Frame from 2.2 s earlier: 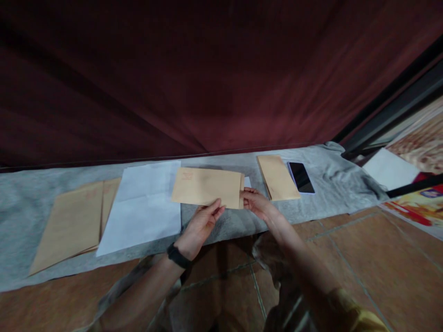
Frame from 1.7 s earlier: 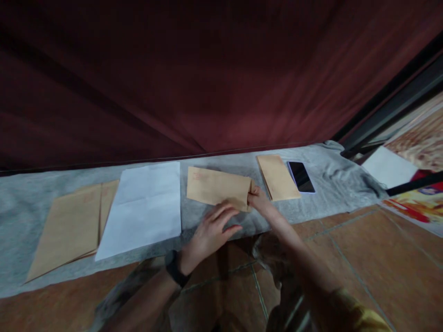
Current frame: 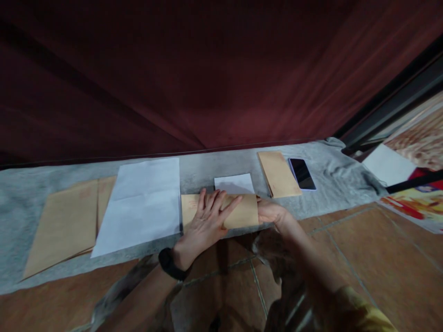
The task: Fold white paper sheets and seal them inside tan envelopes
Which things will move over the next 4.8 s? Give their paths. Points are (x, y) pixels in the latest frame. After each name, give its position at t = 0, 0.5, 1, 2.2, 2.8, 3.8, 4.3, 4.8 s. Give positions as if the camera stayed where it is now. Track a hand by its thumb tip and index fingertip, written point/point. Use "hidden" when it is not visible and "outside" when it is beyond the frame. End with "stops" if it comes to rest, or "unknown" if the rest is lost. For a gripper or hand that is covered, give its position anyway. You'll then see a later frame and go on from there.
tan envelope: (220, 210) (214, 208) (193, 205) (189, 203) (189, 200) (197, 204) stops
folded white paper sheet: (233, 185) (233, 185) (234, 188) (246, 176) (241, 186) (245, 192) stops
left hand: (226, 225)/(239, 199) (221, 222)/(232, 194) (202, 220)/(205, 186) (200, 219)/(200, 183) (201, 214)/(201, 180) (216, 224)/(218, 191) unknown

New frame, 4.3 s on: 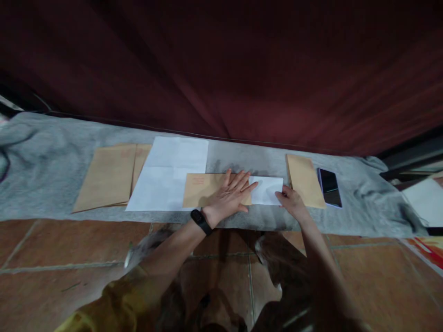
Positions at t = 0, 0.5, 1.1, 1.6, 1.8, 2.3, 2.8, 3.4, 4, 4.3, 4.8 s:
folded white paper sheet: (265, 190) (265, 190) (262, 190) (262, 190) (262, 189) (262, 190) (261, 191) (260, 191) (258, 191) stops
right hand: (277, 194)/(276, 196) (277, 194)/(275, 195) (277, 193)/(277, 189) (276, 193)/(275, 189) (277, 193)/(276, 189) (277, 193)/(275, 189) (275, 194)/(274, 189) (274, 194)/(274, 188) (268, 194)/(268, 189) (268, 194)/(267, 188) (259, 192)/(256, 194)

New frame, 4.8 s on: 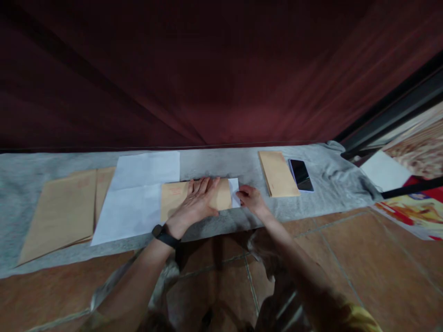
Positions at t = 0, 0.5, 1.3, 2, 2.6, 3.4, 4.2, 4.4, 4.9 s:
tan envelope: (196, 197) (200, 198) (200, 196) (239, 166) (230, 168) (228, 175) stops
left hand: (216, 211)/(218, 179) (217, 210)/(222, 178) (218, 209)/(224, 178) (230, 191)/(225, 181) (231, 196)/(226, 187) (218, 200)/(213, 183) (223, 202)/(225, 201) (222, 199)/(223, 200) (221, 199)/(224, 200)
right hand: (238, 194)/(236, 196) (233, 198)/(227, 198) (233, 196)/(235, 191) (243, 187)/(244, 185) (242, 191)/(244, 190) (237, 201)/(232, 189) (236, 203)/(232, 198) (237, 199)/(233, 197) (238, 196)/(235, 196)

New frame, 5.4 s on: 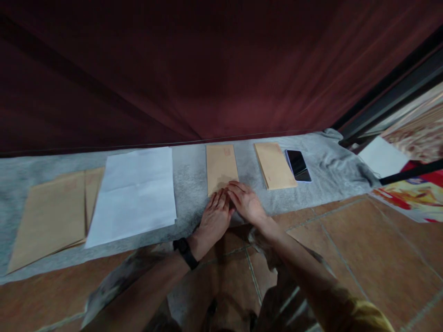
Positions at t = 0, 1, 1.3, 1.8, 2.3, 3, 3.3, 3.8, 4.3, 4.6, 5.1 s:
left hand: (230, 210)/(232, 195) (226, 212)/(218, 195) (225, 213)/(214, 196) (224, 212)/(220, 195) (221, 212)/(216, 195) (226, 211)/(224, 195) (224, 211)/(227, 196) (222, 209)/(220, 194) (213, 203)/(214, 198) (212, 194)/(211, 190) (214, 191)/(207, 180)
right hand: (229, 193)/(224, 189) (227, 213)/(229, 192) (230, 212)/(233, 191) (226, 209)/(230, 191) (222, 212)/(224, 196) (234, 205)/(235, 193) (226, 209)/(225, 193) (228, 207)/(229, 192) (232, 204)/(235, 191) (233, 202)/(235, 191) (236, 199)/(234, 190)

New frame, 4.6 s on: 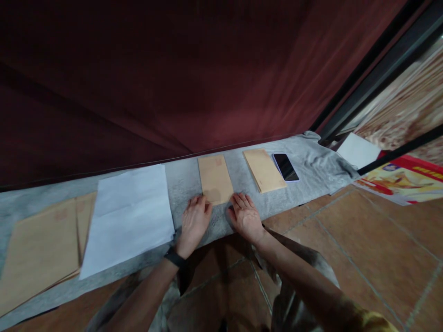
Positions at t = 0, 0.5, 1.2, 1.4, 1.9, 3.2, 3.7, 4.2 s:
left hand: (208, 205)/(207, 202) (210, 202)/(202, 192) (210, 204)/(205, 196) (209, 204)/(205, 196) (215, 204)/(209, 201) (222, 205)/(221, 204) (218, 209)/(211, 205) (215, 212)/(210, 206)
right hand: (229, 210)/(230, 199) (232, 206)/(229, 198) (225, 218)/(222, 202) (229, 216)/(226, 201) (228, 213)/(222, 199) (225, 199)/(227, 202) (235, 201)/(236, 201) (234, 203)/(231, 195)

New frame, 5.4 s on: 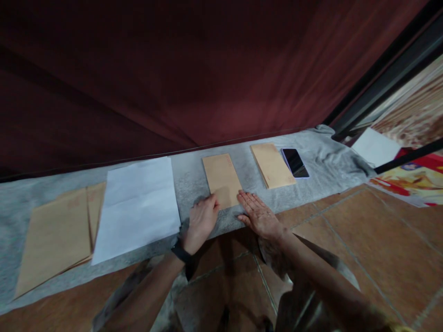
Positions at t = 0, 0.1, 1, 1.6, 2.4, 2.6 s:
left hand: (218, 206)/(219, 207) (225, 208)/(227, 203) (237, 228)/(230, 204) (228, 217)/(225, 207) (235, 189)/(231, 177) (241, 183)/(236, 172)
right hand: (239, 218)/(238, 197) (239, 218)/(237, 197) (233, 224)/(232, 201) (232, 206)/(229, 194) (227, 208)/(226, 194) (226, 208)/(226, 193)

